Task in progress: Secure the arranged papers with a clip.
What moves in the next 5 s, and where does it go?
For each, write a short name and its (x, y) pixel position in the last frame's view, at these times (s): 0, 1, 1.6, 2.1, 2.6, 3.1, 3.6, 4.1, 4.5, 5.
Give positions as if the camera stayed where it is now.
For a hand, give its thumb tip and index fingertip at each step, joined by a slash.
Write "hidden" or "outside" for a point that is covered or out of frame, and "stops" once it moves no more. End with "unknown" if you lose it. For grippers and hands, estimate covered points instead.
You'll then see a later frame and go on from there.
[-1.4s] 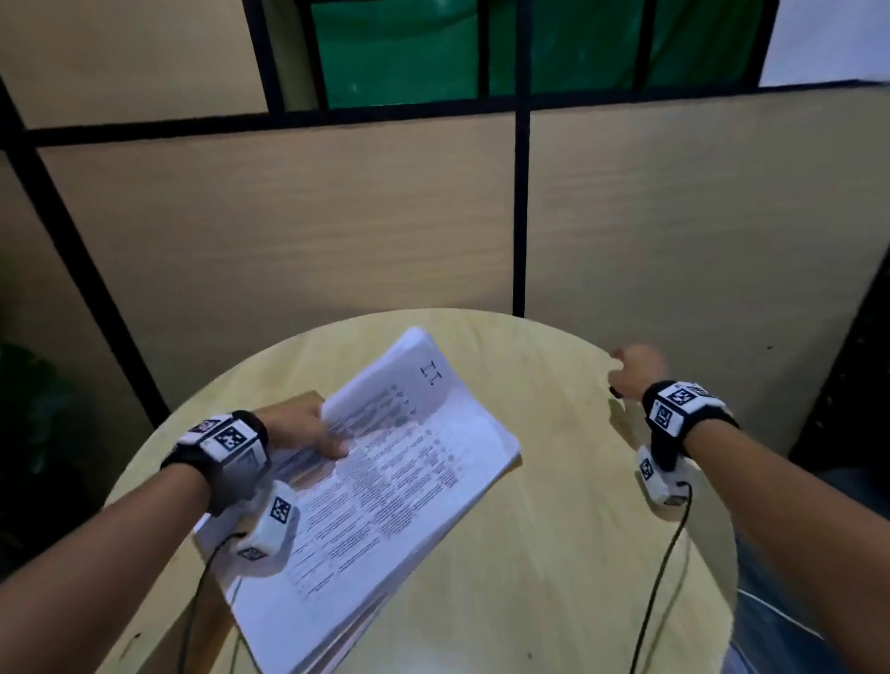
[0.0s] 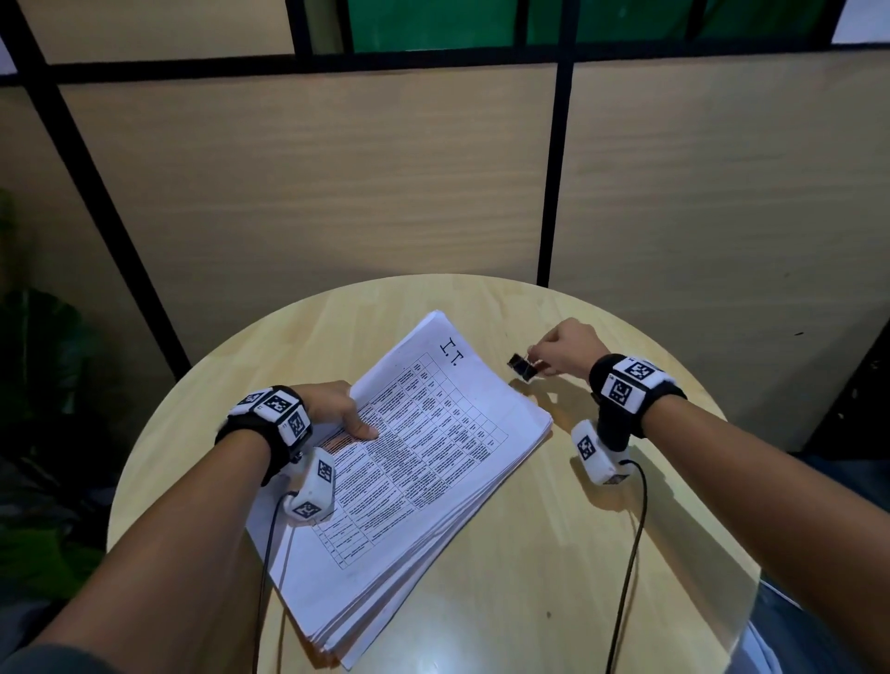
stack of printed white papers: (399, 472) (398, 473) (401, 470) (401, 473) (401, 471) (402, 471) (402, 469) (402, 470) (399, 467) (458, 440)
black binder clip: (523, 367) (494, 369) (498, 360) (496, 359) (493, 352) (487, 348) (484, 349) (483, 368) (478, 363) (487, 314)
left hand: (378, 441)/(356, 430) (375, 438)/(355, 429) (377, 437)/(360, 429) (376, 437)/(358, 429) (379, 438)/(351, 425) (380, 437)/(352, 422) (375, 440)/(355, 427) (378, 440)/(355, 429) (381, 444)/(362, 431) (395, 448)/(388, 449)
right hand: (534, 350)/(536, 362) (496, 359)/(497, 363) (506, 362)/(504, 349) (508, 362)/(498, 354) (505, 353)/(501, 344) (505, 339)/(499, 342) (502, 336)/(495, 340) (513, 342)/(496, 358) (487, 365)/(494, 359) (544, 330)/(537, 348)

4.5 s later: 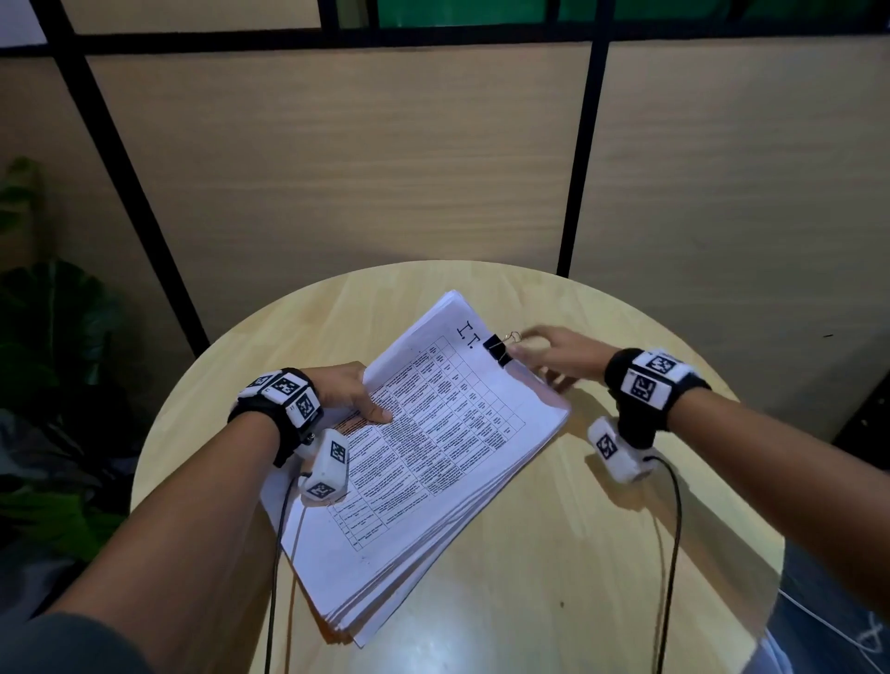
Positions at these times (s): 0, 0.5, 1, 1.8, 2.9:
stack of printed white papers: (414, 450) (475, 427) (525, 353) (543, 307) (549, 301)
black binder clip: (498, 350) (509, 301) (509, 289) (530, 256) (529, 252)
left hand: (398, 427)/(378, 414) (412, 432)/(404, 432) (479, 383)/(467, 388) (528, 365)/(486, 307) (528, 383)/(496, 340)
right hand: (507, 353)/(514, 347) (567, 320)/(558, 339) (576, 365)/(572, 377) (573, 329)/(602, 307) (590, 381)/(625, 347)

